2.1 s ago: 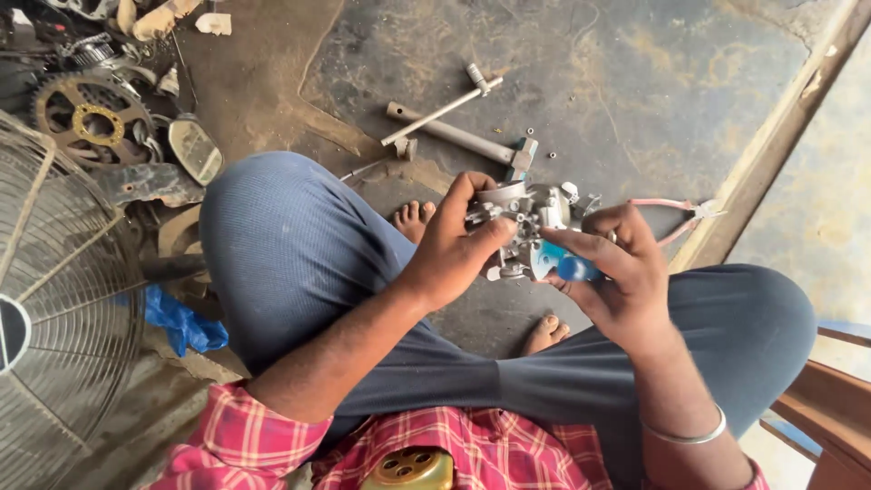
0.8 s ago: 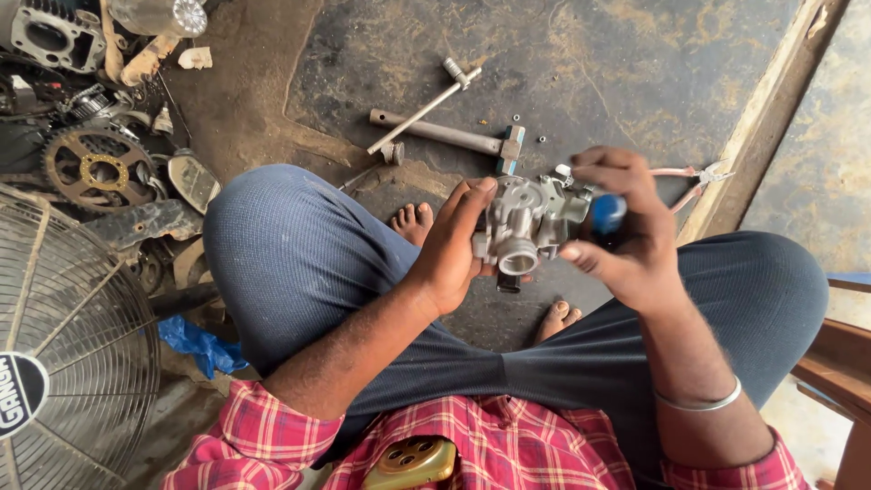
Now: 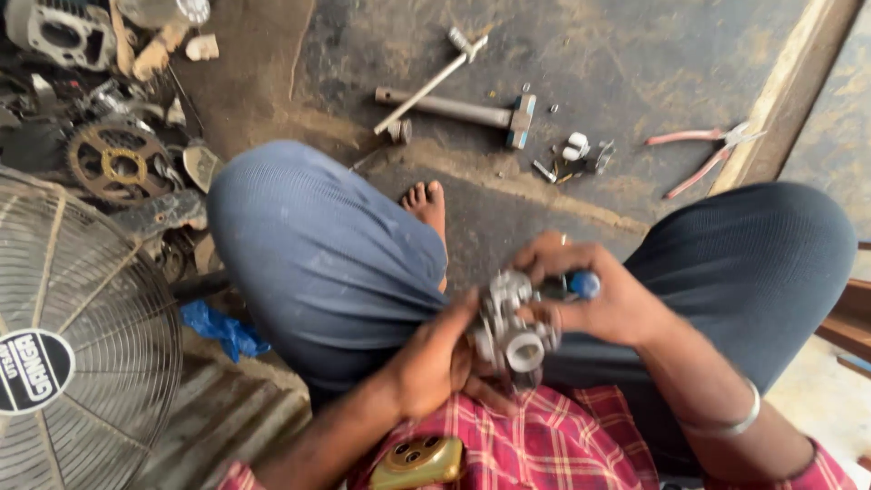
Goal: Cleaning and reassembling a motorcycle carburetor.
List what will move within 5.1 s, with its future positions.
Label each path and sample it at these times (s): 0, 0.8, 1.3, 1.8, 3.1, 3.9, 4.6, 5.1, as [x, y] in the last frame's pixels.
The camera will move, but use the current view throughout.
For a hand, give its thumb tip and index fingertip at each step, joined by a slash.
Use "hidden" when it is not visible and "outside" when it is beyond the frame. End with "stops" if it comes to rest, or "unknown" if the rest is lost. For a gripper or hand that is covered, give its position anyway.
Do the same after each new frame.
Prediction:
silver carburetor body: [514, 331] [569, 354] [541, 346] [516, 367] [507, 370] [493, 366] [487, 376] [494, 374]
blue-handled screwdriver: [577, 284] [626, 289] [611, 288] [564, 311] [540, 309] [521, 329] [514, 355] [523, 351]
small metal carburetor cap: [508, 284] [590, 296] [566, 296] [506, 330] [483, 332] [470, 330] [463, 342] [468, 342]
left hand: [465, 288]/[508, 300] [542, 335]/[485, 361] [516, 325]/[482, 321] [510, 362]/[519, 316] [479, 361]/[502, 323] [469, 355]/[479, 318] [467, 368]/[465, 325] [471, 361]/[478, 328]
right hand: [528, 318]/[530, 288] [611, 327]/[582, 313] [588, 330]/[563, 319] [524, 365]/[513, 338] [503, 363]/[483, 298] [492, 360]/[507, 305] [479, 374]/[510, 321] [486, 370]/[500, 314]

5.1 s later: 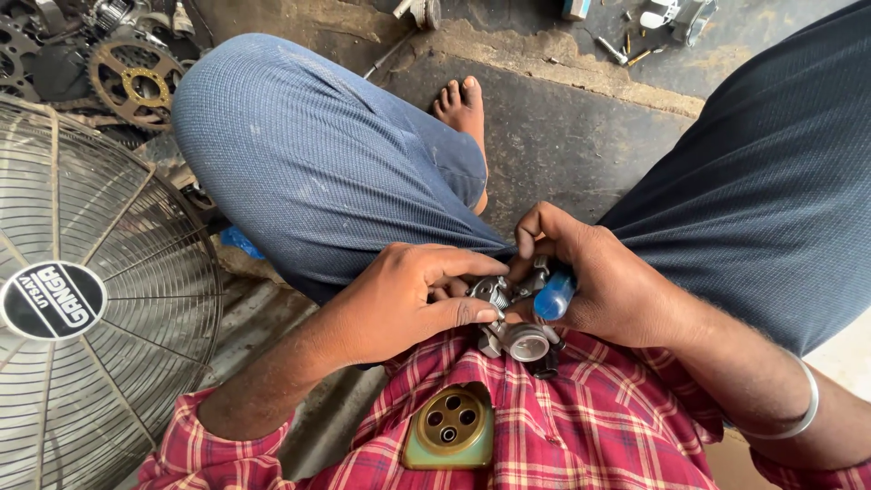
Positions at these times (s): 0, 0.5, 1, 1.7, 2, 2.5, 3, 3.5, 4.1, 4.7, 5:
silver carburetor body: [520, 324] [518, 323] [518, 327] [541, 320] [569, 306] [579, 304] [583, 301] [573, 303] [572, 304] [567, 298] [575, 305]
blue-handled screwdriver: [554, 295] [552, 294] [548, 304] [799, 312] [801, 421] [722, 401] [685, 402] [674, 406] [709, 384] [757, 435] [677, 292]
small metal carburetor cap: [487, 290] [480, 291] [479, 295] [490, 310] [521, 278] [506, 275] [511, 273] [508, 272] [508, 274] [506, 260] [518, 267]
left hand: [490, 313]/[499, 272] [494, 318]/[505, 272] [489, 329]/[494, 275] [502, 332]/[516, 285] [549, 317]/[563, 267] [553, 303]/[533, 244] [556, 298]/[537, 253] [548, 297]/[532, 254] [549, 300]/[541, 255] [548, 284]/[540, 241] [561, 298]/[554, 239]
right hand: [511, 319]/[524, 254] [510, 321]/[535, 257] [507, 327]/[541, 264] [788, 352]/[775, 290] [751, 445]/[793, 391] [720, 414]/[763, 399] [664, 437]/[694, 405] [651, 433]/[681, 391] [699, 397]/[695, 367] [790, 479]/[779, 437] [655, 320]/[650, 261]

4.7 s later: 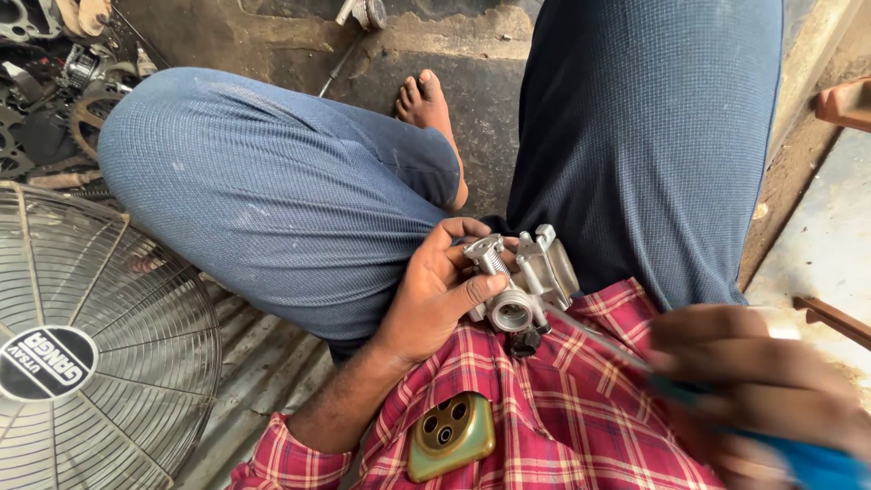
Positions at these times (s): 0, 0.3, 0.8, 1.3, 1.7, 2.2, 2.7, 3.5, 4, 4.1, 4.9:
silver carburetor body: [521, 284] [526, 292] [513, 301] [505, 296] [506, 293] [511, 293] [510, 291] [519, 303] [529, 296] stops
blue-handled screwdriver: [701, 402] [606, 265] [559, 283] [540, 263] [549, 264] [565, 263] [561, 267] [576, 268] [767, 96] [760, 78] [559, 245]
small metal carburetor cap: [483, 246] [495, 251] [503, 245] [493, 239] [495, 205] [449, 145] stops
left hand: [497, 276]/[486, 232] [508, 289]/[494, 229] [507, 288]/[495, 222] [493, 283]/[464, 237] [486, 271]/[445, 232] [495, 272]/[471, 248] [515, 286]/[491, 253] [520, 296]/[523, 268] [518, 280]/[536, 258] stops
right hand: [736, 444]/[724, 400] [592, 297]/[572, 240] [545, 309]/[514, 263] [528, 289]/[506, 245] [539, 287]/[516, 247] [543, 289]/[529, 247] [533, 292]/[529, 251] [556, 301]/[539, 257] outside/[797, 86] outside/[764, 68] [568, 257]/[507, 253]

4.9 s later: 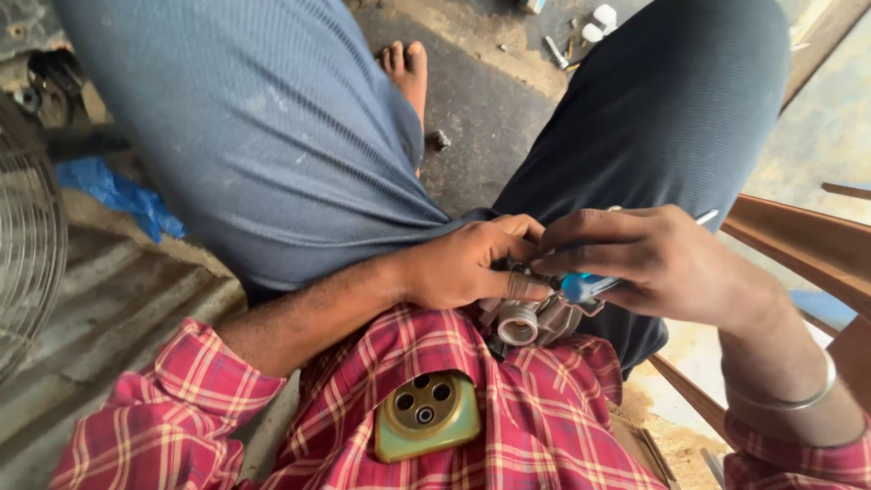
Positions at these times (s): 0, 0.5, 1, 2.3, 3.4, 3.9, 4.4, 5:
silver carburetor body: [533, 313] [529, 314] [528, 310] [536, 313] [543, 303] [534, 308] [549, 315] [549, 302]
blue-handled screwdriver: [596, 279] [585, 277] [578, 276] [578, 288] [593, 258] [574, 271] [566, 261] [653, 223]
left hand: [542, 299]/[549, 283] [537, 296]/[545, 271] [536, 294]/[541, 277] [555, 311]/[523, 273] [548, 291]/[533, 272] [538, 306]/[526, 282] [533, 300]/[526, 284] [542, 302]/[530, 280]
right hand: [590, 293]/[548, 268] [582, 287]/[537, 270] [583, 289]/[536, 267] [575, 316]/[551, 270] [568, 299]/[561, 268] [551, 310]/[554, 276] [548, 308]/[549, 289] [655, 241]/[636, 218]

